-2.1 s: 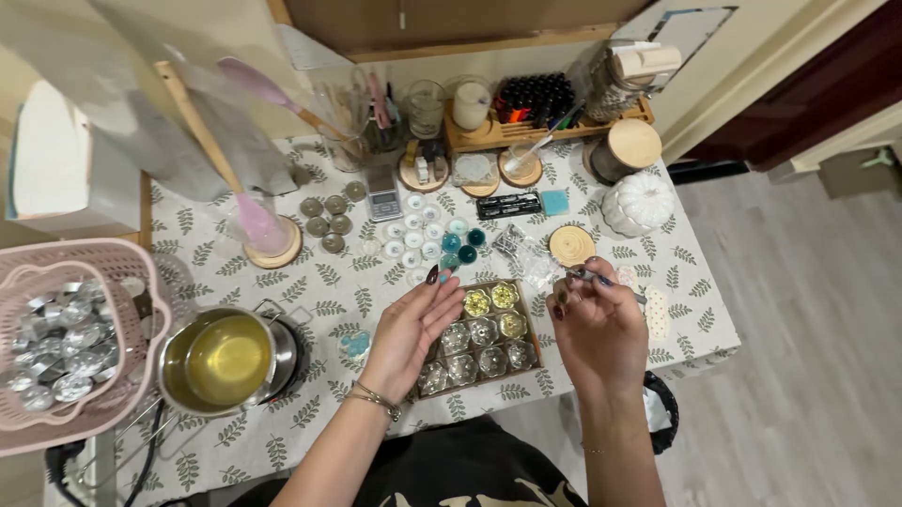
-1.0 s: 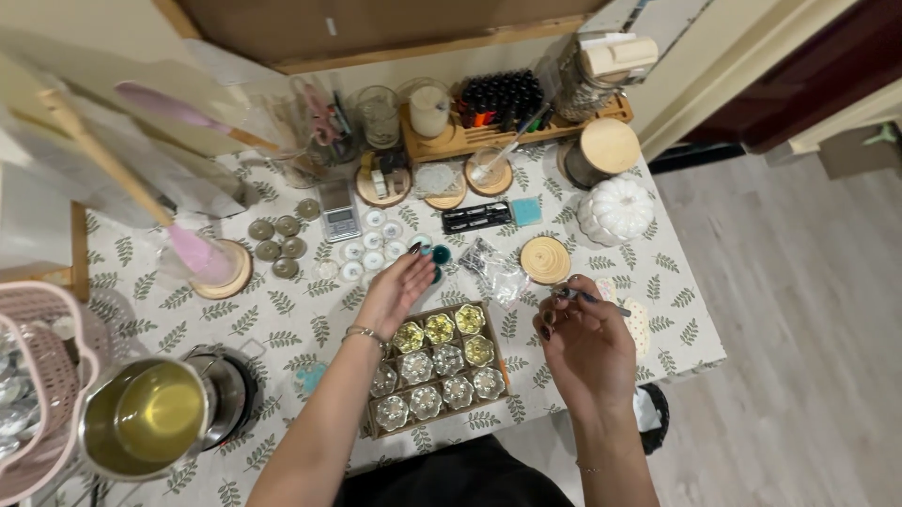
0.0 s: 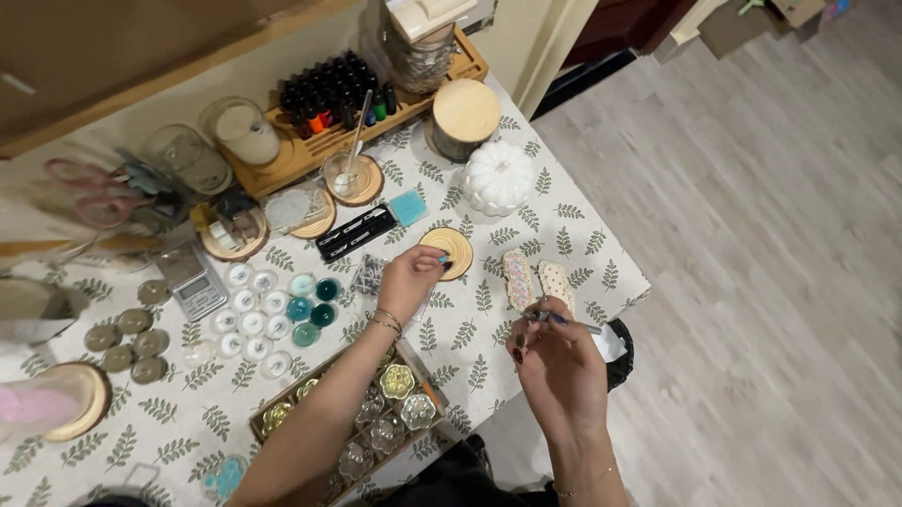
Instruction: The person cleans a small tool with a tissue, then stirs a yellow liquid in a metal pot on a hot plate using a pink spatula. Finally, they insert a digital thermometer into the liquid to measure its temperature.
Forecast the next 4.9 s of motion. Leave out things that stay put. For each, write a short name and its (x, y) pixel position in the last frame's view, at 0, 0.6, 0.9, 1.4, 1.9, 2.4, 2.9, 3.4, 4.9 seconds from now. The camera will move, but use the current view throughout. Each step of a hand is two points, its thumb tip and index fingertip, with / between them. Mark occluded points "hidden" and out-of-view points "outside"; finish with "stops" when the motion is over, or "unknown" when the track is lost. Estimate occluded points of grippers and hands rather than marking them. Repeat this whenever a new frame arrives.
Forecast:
silver craft knife: (561, 321) (571, 310) (539, 300) (373, 291) (339, 297) (359, 287) (372, 288) (372, 290) (244, 373)
left hand: (440, 271)/(440, 259) (445, 261)/(444, 242) (385, 243)/(383, 231) (262, 344)/(266, 332) (296, 319)/(297, 310) (293, 317)/(297, 312) (292, 317)/(288, 311) (287, 321)/(291, 310) outside
right hand: (557, 321)/(546, 311) (567, 308)/(555, 302) (530, 302)/(520, 290) (359, 301)/(350, 292) (326, 306)/(317, 299) (348, 294)/(338, 289) (357, 296)/(349, 291) (359, 298)/(347, 293) (237, 378)/(224, 366)

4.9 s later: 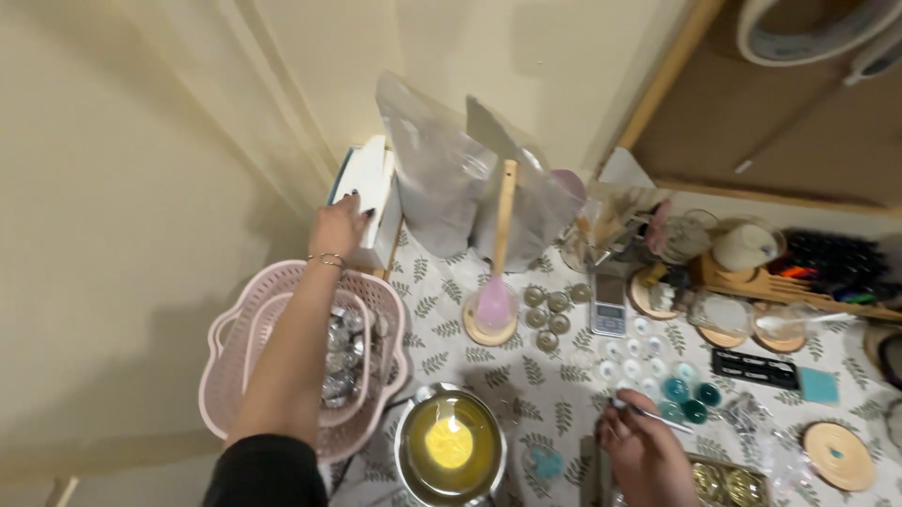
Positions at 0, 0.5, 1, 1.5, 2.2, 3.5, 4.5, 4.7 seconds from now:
silver craft knife: (645, 414) (627, 412) (632, 419) (624, 431) (588, 318) (549, 291) outside outside
white tissue: (369, 166) (369, 166) (374, 150) (373, 149) (372, 150) (437, 257) (743, 504) outside
left hand: (363, 212)/(357, 193) (363, 202)/(360, 194) (381, 186)/(381, 162) (394, 175)/(393, 158) (390, 181)/(394, 157) (386, 292)/(420, 272) (698, 501)/(703, 459) outside/(725, 467)
right hand: (640, 413)/(623, 394) (620, 409)/(604, 391) (627, 416)/(609, 398) (615, 429)/(601, 412) (581, 322)/(567, 305) (569, 299)/(552, 283) outside/(800, 500) outside

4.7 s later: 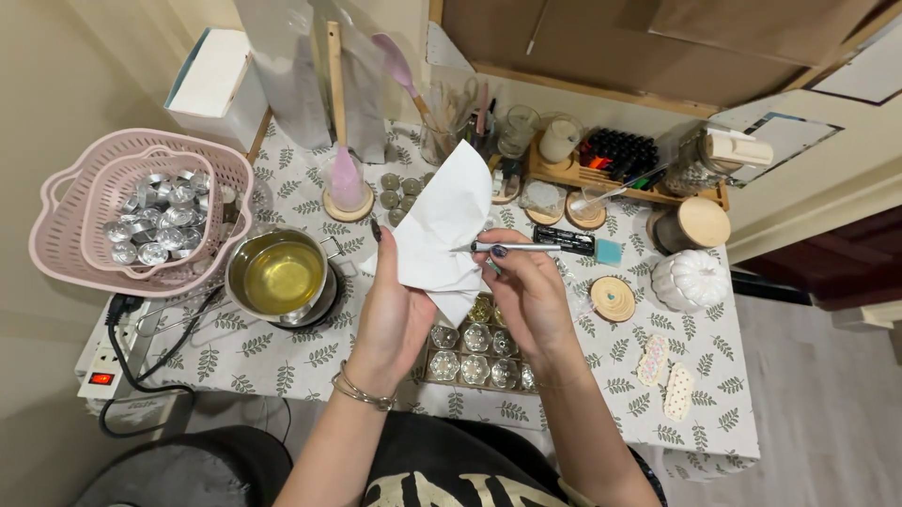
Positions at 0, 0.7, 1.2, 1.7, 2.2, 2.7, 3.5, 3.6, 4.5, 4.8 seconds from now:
silver craft knife: (510, 246) (485, 242) (464, 241) (502, 243) (480, 261) (480, 248) (551, 229) (555, 231) (485, 240) (474, 258)
white tissue: (443, 232) (430, 278) (408, 268) (415, 256) (425, 270) (431, 315) (423, 287) (405, 278) (432, 232) (420, 246)
left hand: (384, 233)/(436, 216) (422, 270)/(433, 267) (406, 257)/(394, 223) (386, 237)/(392, 223) (390, 249)/(415, 254) (427, 290)/(424, 284) (399, 261)/(402, 260) (371, 247)/(378, 250) (434, 273)/(432, 233) (415, 250)/(427, 242)
right hand: (501, 254)/(484, 242) (461, 265)/(451, 252) (447, 252)/(441, 243) (479, 245)/(482, 235) (461, 265)/(466, 253) (466, 278)/(448, 268) (541, 232)/(536, 228) (548, 236)/(545, 226) (474, 244)/(470, 231) (455, 258)/(455, 246)

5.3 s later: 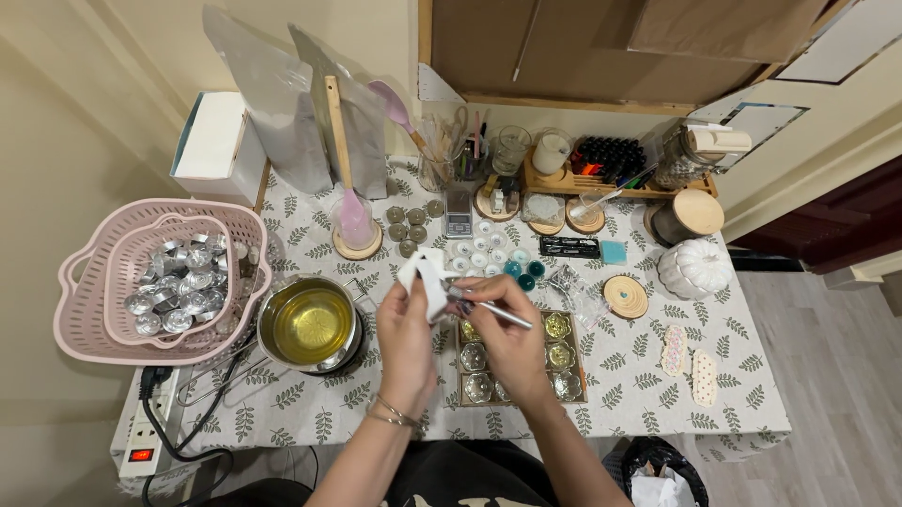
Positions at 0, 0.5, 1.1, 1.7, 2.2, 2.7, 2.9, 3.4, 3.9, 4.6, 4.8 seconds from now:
silver craft knife: (490, 307) (500, 276) (489, 300) (594, 294) (570, 271) (551, 259) (553, 257) (545, 262) (561, 254) stops
white tissue: (424, 279) (463, 280) (428, 280) (411, 288) (442, 289) (456, 275) (461, 266) (454, 267) (451, 278) (508, 311) (515, 322)
left hand: (418, 279)/(429, 266) (464, 302)/(470, 286) (438, 289)/(444, 280) (404, 276)/(410, 272) (440, 277)/(446, 279) (453, 265)/(460, 268) (461, 259)/(466, 256) (454, 260)/(459, 258) (439, 277)/(450, 281) (488, 309)/(493, 315) (502, 341)/(502, 297)
right hand: (471, 305)/(471, 301) (512, 282)/(505, 281) (489, 293)/(486, 298) (611, 300)/(598, 289) (570, 273)/(567, 266) (551, 255)/(552, 256) (551, 251)/(552, 252) (549, 253)/(552, 263) (587, 247)/(586, 249) (527, 318)/(517, 308) (529, 325)/(519, 314)

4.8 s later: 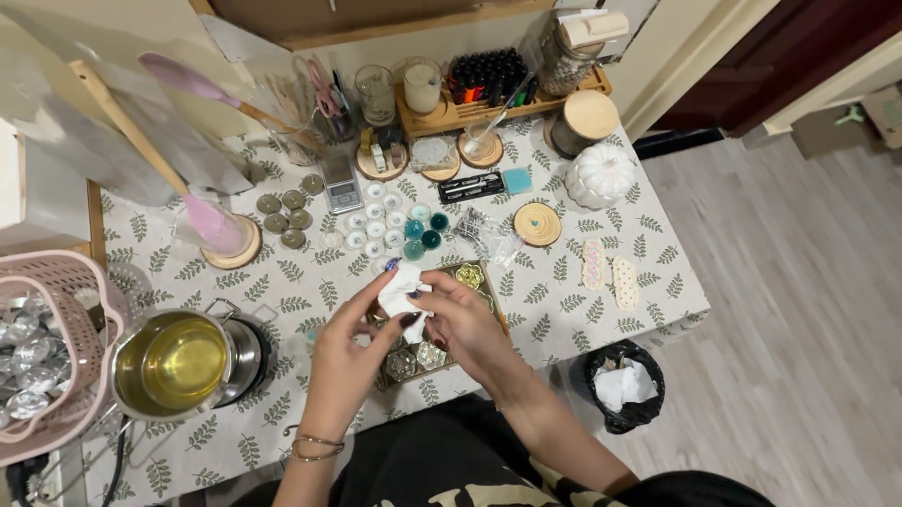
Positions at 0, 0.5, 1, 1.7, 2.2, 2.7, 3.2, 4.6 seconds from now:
white tissue: (403, 297) (399, 300) (407, 321) (348, 320) (330, 309) (326, 295) (291, 356) (410, 307)
left hand: (391, 323)/(381, 275) (388, 315)/(380, 291) (389, 330)/(387, 309) (326, 344)/(320, 314) (202, 367)/(187, 346) (60, 431)/(99, 406) (258, 358)/(260, 337) (345, 301)/(365, 289)
right hand: (419, 296)/(409, 286) (423, 303)/(411, 288) (415, 302)/(399, 307) (361, 303)/(343, 308) (337, 299)/(323, 296) (340, 292)/(333, 284) (307, 340)/(293, 327) (458, 290)/(453, 286)

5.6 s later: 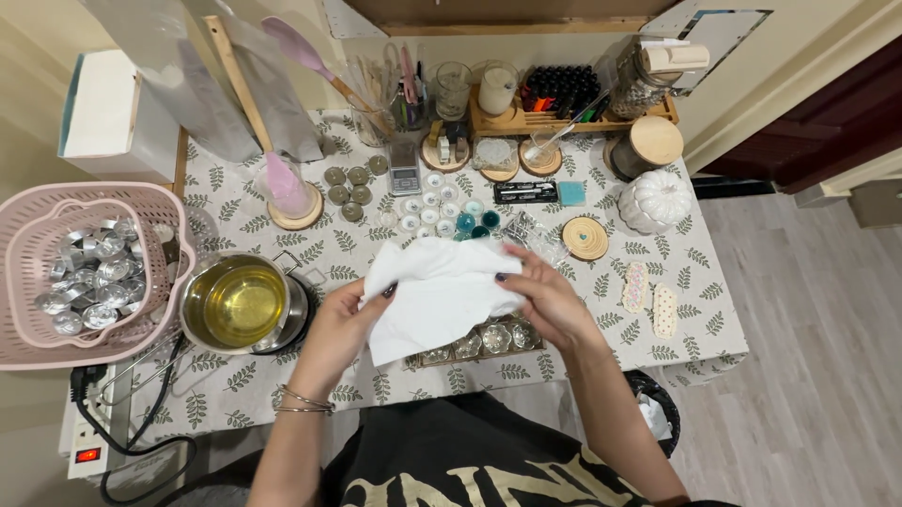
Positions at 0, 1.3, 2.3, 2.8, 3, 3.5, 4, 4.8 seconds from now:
white tissue: (443, 296) (443, 294) (481, 283) (526, 280) (570, 281) (561, 296) (580, 291) (580, 291)
left hand: (387, 297)/(401, 286) (416, 282)/(426, 265) (447, 285)/(466, 279) (510, 282)/(507, 276) (500, 271)/(493, 247) (387, 283)/(371, 256) (164, 368)/(160, 344) (75, 367)/(70, 347)
right hand: (504, 280)/(500, 249) (464, 263)/(454, 251) (493, 275)/(487, 275) (550, 282)/(545, 263) (583, 294)/(588, 283) (562, 309)/(569, 295) (461, 214)/(462, 205) (261, 122)/(281, 124)

